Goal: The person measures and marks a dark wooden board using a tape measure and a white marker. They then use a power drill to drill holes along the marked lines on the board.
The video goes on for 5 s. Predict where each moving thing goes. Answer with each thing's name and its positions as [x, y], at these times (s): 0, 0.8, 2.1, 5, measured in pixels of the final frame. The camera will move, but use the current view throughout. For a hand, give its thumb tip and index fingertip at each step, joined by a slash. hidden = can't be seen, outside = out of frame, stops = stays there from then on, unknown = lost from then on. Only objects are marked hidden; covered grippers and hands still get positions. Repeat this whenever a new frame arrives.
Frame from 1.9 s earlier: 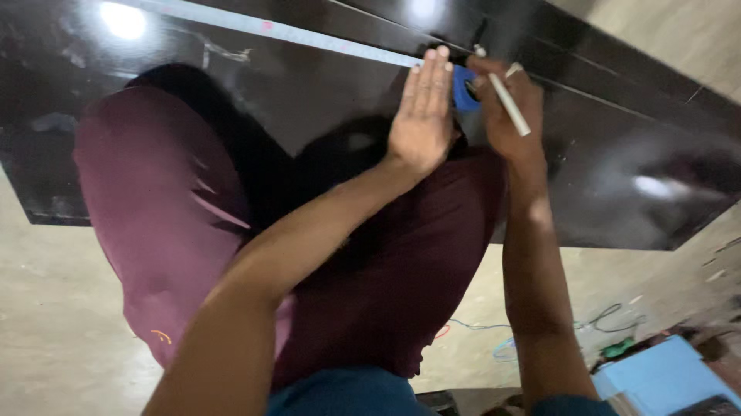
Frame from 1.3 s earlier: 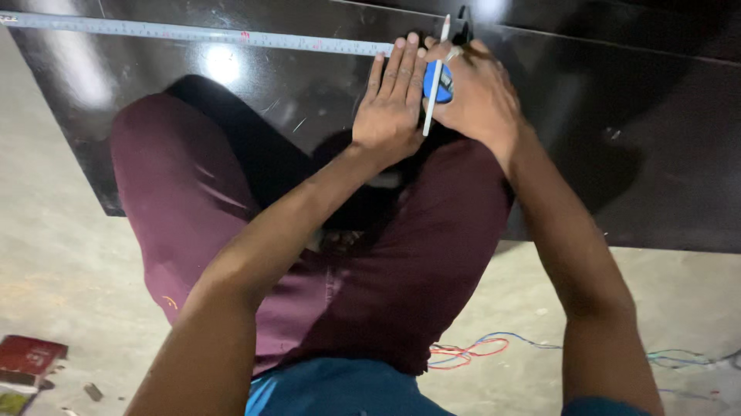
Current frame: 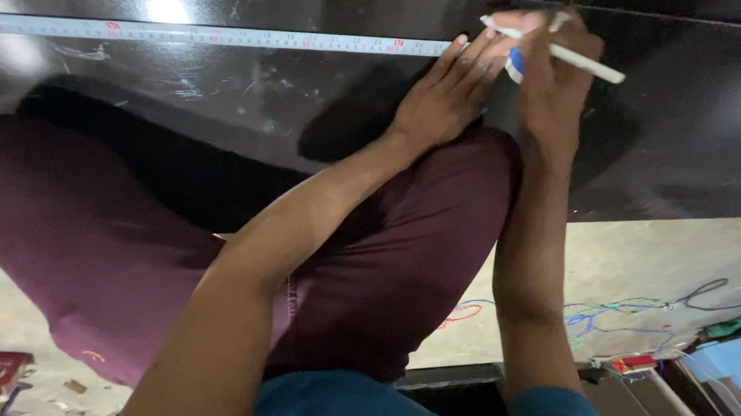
blue and white tape measure: [514, 65] [521, 48] [557, 5] [572, 13]
white marker: [558, 51] [517, 41] outside outside
left hand: [493, 96]/[514, 42] [499, 107]/[510, 52] [510, 38]/outside [532, 57]/[550, 4]
right hand: [530, 32]/[526, 26] [506, 37]/[476, 30] [538, 22]/[550, 9] outside

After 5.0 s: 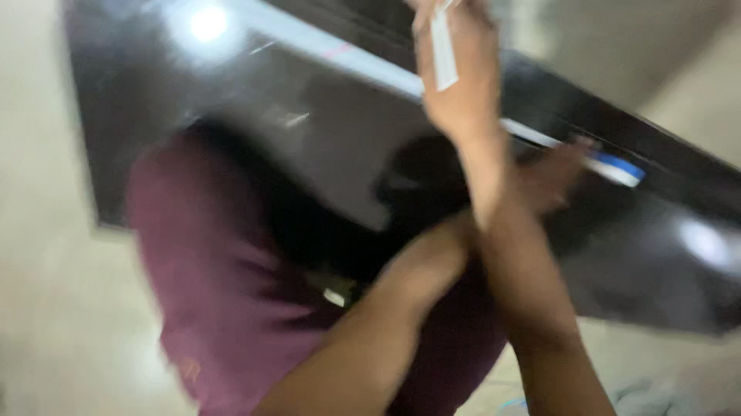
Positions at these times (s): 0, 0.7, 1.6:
blue and white tape measure: [616, 170] [585, 213] [618, 224]
white marker: [443, 49] [602, 231] [697, 300]
left hand: [579, 190]/[599, 157] [569, 178]/[577, 154] [670, 235]/[651, 230]
right hand: [423, 20]/[412, 2] [594, 221]/[629, 209] [688, 274]/[706, 292]

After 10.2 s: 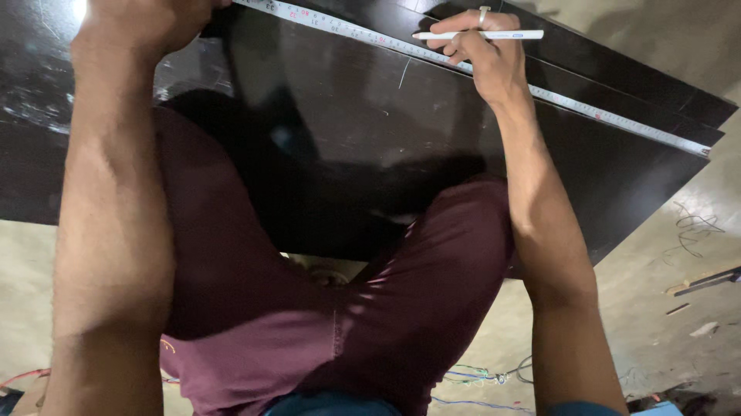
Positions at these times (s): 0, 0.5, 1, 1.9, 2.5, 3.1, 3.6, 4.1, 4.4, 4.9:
blue and white tape measure: hidden hidden [215, 5] [236, 155] [226, 160] [290, 223] [332, 310] outside outside outside
white marker: [478, 36] [476, 39] [510, 71] [492, 258] [464, 231] [457, 224] [374, 276] hidden hidden hidden
right hand: [460, 31]/[429, 24] [453, 36]/[427, 28] [499, 56]/[478, 33] [488, 243]/[501, 229] [445, 228]/[476, 211] [416, 228]/[468, 186] [358, 286]/[370, 251] outside outside outside

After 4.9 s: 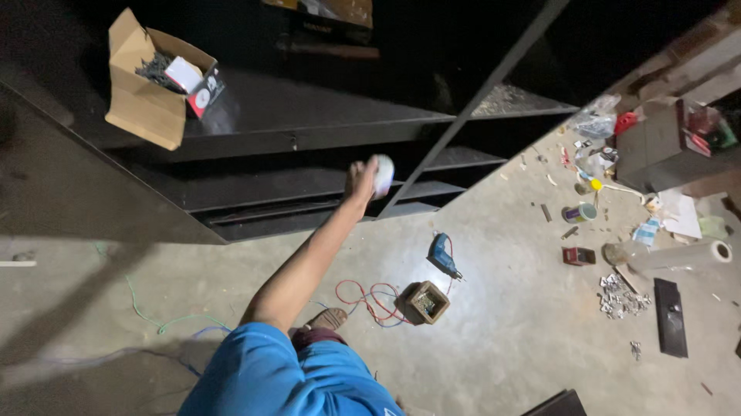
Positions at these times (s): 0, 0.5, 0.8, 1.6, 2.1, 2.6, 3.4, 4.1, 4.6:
blue and white tape measure: [381, 176] [410, 47] hidden hidden hidden hidden hidden hidden hidden
white marker: hidden [382, 284] [364, 301] hidden hidden hidden hidden hidden hidden
left hand: [389, 157]/[379, 156] [391, 297]/[387, 302] [365, 307]/[362, 297] [408, 323]/[399, 319] [536, 346]/[523, 339] [645, 389]/[628, 376] [624, 329]/[615, 322] [638, 195]/[626, 192] [672, 163]/[668, 165]
right hand: [408, 348]/[403, 348] [362, 290]/[362, 298] [389, 316]/[391, 315] outside outside [472, 385]/[461, 381] [528, 277]/[526, 271] [639, 262]/[629, 260] [697, 220]/[687, 225]

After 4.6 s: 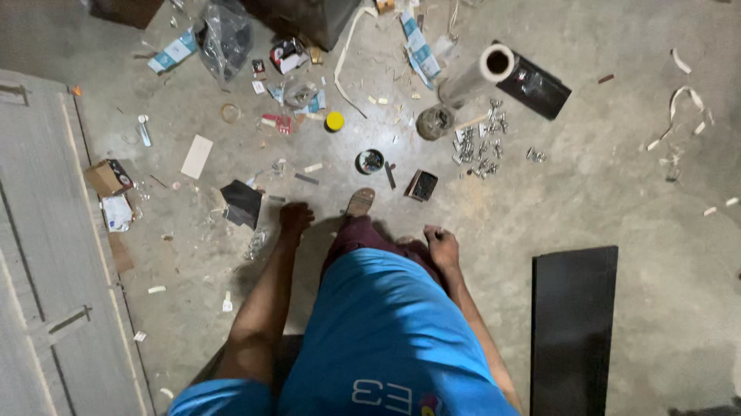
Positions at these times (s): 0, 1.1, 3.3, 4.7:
left hand: [317, 193]/[319, 197] [374, 230]/[367, 234] [326, 222]/[300, 210] [408, 364]/[406, 358]
right hand: [425, 219]/[424, 219] [460, 269]/[454, 268] unknown

